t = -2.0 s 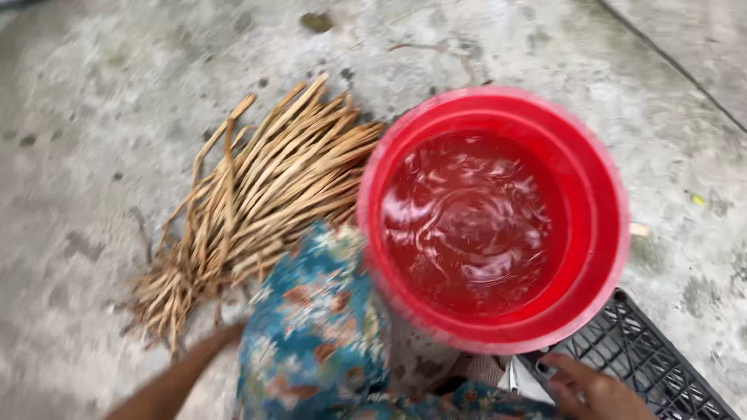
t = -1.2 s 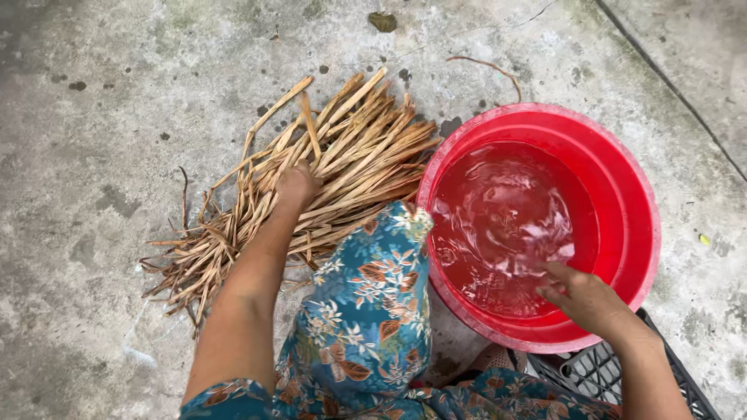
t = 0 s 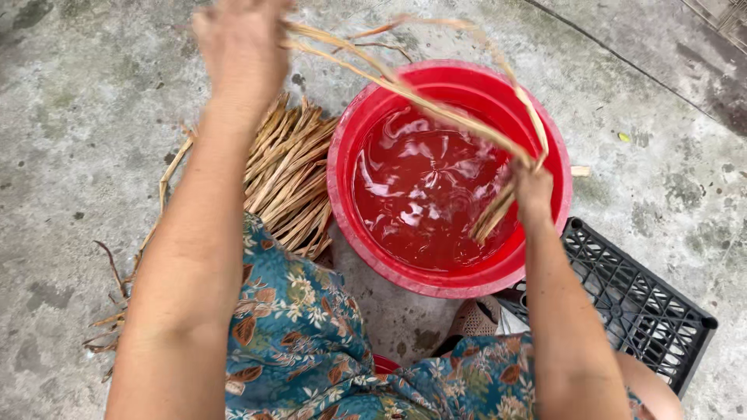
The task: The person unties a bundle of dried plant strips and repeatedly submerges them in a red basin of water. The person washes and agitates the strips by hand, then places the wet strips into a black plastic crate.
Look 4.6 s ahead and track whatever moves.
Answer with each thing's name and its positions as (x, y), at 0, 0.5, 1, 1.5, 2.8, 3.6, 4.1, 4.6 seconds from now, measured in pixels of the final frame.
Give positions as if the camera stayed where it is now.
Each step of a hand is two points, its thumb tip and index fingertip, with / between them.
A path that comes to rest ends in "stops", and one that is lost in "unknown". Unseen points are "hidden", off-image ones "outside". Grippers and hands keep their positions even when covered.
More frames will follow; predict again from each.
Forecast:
small bunch of dried plant strips: (403, 91) (449, 148) (449, 143) (444, 146) (470, 151) (447, 152) (462, 171) (480, 231)
left hand: (291, 38)/(298, 3) (400, 215)/(413, 189) (449, 204)/(444, 214) (423, 184)/(442, 195) (446, 206)/(445, 214) (443, 181)/(455, 193) (461, 197)/(470, 208) (487, 237)/(473, 244)
right hand: (512, 162)/(504, 168) (411, 214)/(437, 197) (438, 199)/(434, 207) (416, 190)/(431, 185) (469, 183)/(473, 191) (444, 183)/(442, 181) (447, 183)/(450, 188) (503, 203)/(493, 197)

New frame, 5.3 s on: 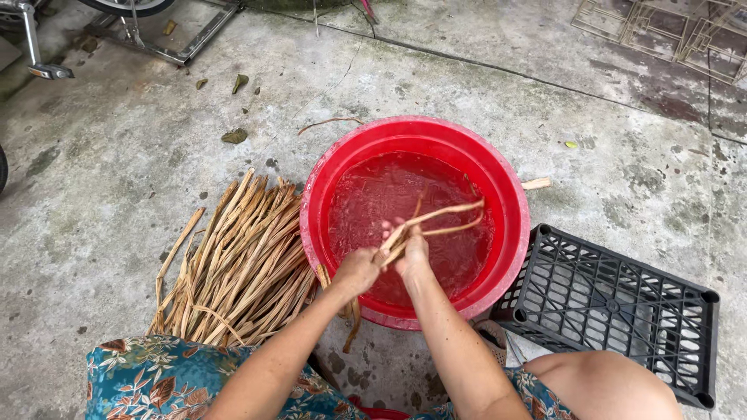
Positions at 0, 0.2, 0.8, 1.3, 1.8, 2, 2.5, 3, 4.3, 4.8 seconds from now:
small bunch of dried plant strips: (394, 237) (381, 221) (371, 213) (398, 251) (359, 129) (380, 154) (410, 202) (403, 196) (370, 153) (384, 143)
left hand: (382, 248)/(379, 268) (374, 236)/(371, 256) (352, 230)/(351, 235) (385, 247)/(378, 258) (350, 138)/(362, 145) (377, 150)/(374, 155) (408, 255)/(396, 258) (409, 238)/(402, 224) (309, 173)/(311, 180) (335, 165)/(332, 169)
right hand: (416, 220)/(393, 215) (389, 214)/(380, 210) (487, 209)/(460, 209) (458, 216)/(454, 217) (427, 191)/(404, 189) (384, 217)/(380, 213) (399, 234)/(397, 235) (407, 233)/(395, 238) (389, 153)/(371, 160) (402, 151)/(395, 158)

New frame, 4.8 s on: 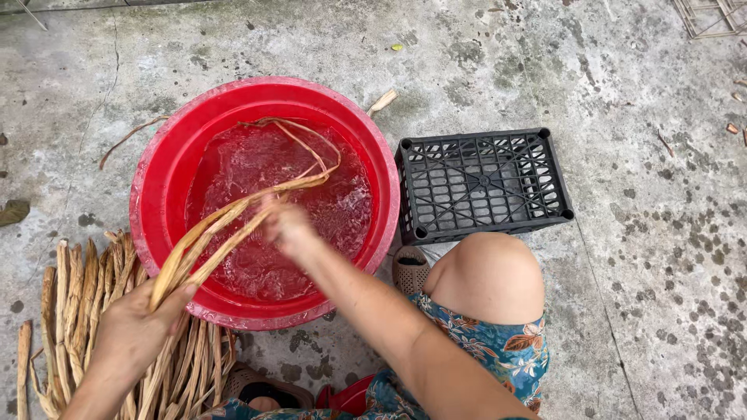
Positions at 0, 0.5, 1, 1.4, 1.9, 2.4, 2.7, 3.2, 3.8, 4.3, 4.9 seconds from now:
small bunch of dried plant strips: (239, 208) (219, 214) (247, 215) (246, 220) (219, 223) (271, 205) (250, 229) (233, 209) (282, 205) (202, 232) (218, 191)
left hand: (188, 291)/(188, 291) (133, 279)/(135, 286) (191, 273)/(198, 275) (182, 285)/(189, 296) (117, 284)/(113, 289) (221, 295)/(217, 293) (125, 326)/(125, 317) (175, 288)/(178, 286) (228, 311)/(228, 291) (50, 303)/(60, 300) (239, 264)/(237, 277)
right hand: (269, 198)/(265, 211) (257, 197)/(247, 216) (205, 237)/(199, 255) (271, 198)/(264, 201) (300, 182)/(291, 191) (263, 197)/(257, 206) (347, 168)/(340, 170) (233, 218)/(219, 242) (266, 222)/(260, 235) (355, 156)/(345, 161) (221, 214)/(213, 222)

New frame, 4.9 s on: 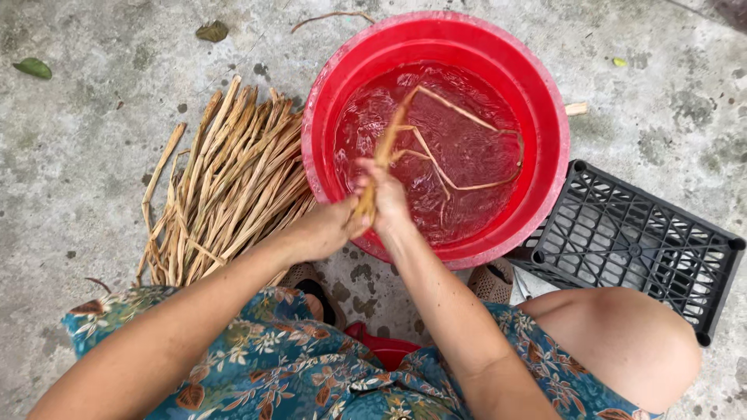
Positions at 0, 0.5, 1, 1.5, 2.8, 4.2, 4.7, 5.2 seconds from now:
small bunch of dried plant strips: (388, 140) (337, 181) (386, 81) (399, 95) (479, 107) (641, 117) stops
left hand: (371, 218)/(358, 224) (231, 179)/(244, 195) (362, 166)/(366, 156) (404, 191)/(402, 184) (362, 90)/(368, 88) (241, 77)/(231, 66) (267, 165)/(240, 144) (236, 139)/(233, 131)
right hand: (374, 159)/(362, 162) (497, 155)/(491, 154) (410, 177)/(415, 181) (396, 181)/(406, 178) (636, 125)/(615, 131) unknown

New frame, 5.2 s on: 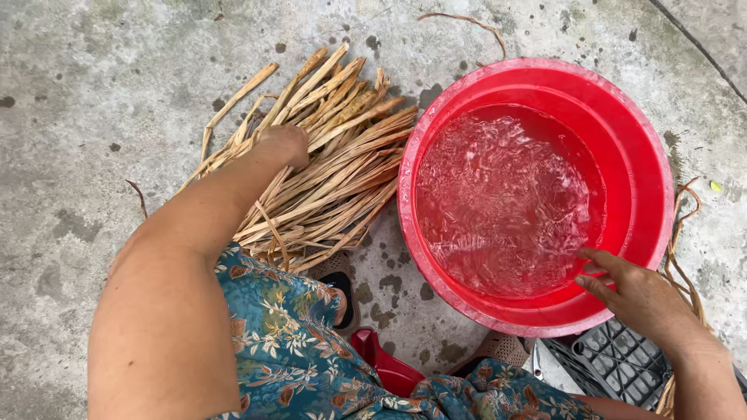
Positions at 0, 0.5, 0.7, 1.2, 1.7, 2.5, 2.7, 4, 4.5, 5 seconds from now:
small bunch of dried plant strips: (292, 134) (372, 81) (436, 108) (516, 150) (599, 111) (531, 118) (535, 120) (520, 134) (532, 141) (553, 197)
left hand: (297, 154)/(296, 141) (390, 105)/(386, 104) (447, 141)/(434, 129) (456, 165)/(473, 139) (408, 81)/(417, 45) (447, 200)/(451, 183) (450, 198)/(456, 181) (472, 213)/(472, 209) (506, 210)/(504, 208) (498, 234)/(481, 239)
right hand: (579, 281)/(583, 256) (585, 266)/(592, 227) (594, 250)/(658, 192) (570, 208)/(571, 196) (559, 204)/(571, 201) (508, 213)/(510, 216) (483, 215)/(484, 218) (497, 217)/(496, 215) (499, 193)/(478, 201) (536, 188)/(526, 188)

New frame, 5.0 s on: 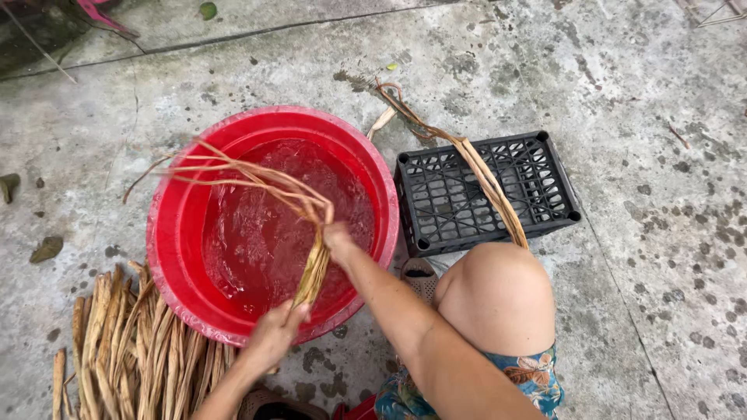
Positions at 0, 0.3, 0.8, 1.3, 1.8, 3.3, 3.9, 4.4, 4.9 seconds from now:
small bunch of dried plant strips: (317, 222) (285, 268) (239, 232) (258, 268) (246, 227) (229, 234) (162, 246) (217, 246) (185, 277)
left hand: (300, 303)/(303, 315) (199, 350)/(210, 343) (197, 289)/(210, 314) (177, 325)/(183, 337) (227, 308)/(238, 323) (209, 306)/(214, 307) (81, 355)/(94, 347) (218, 303)/(229, 308) (97, 338)/(114, 332)
right hand: (316, 220)/(310, 229) (361, 181)/(347, 188) (208, 256)/(213, 268) (346, 189)/(336, 191) (217, 252)/(210, 254) (241, 252)/(240, 260) (328, 197)/(320, 203) (224, 266)/(227, 282) (365, 184)/(357, 187)

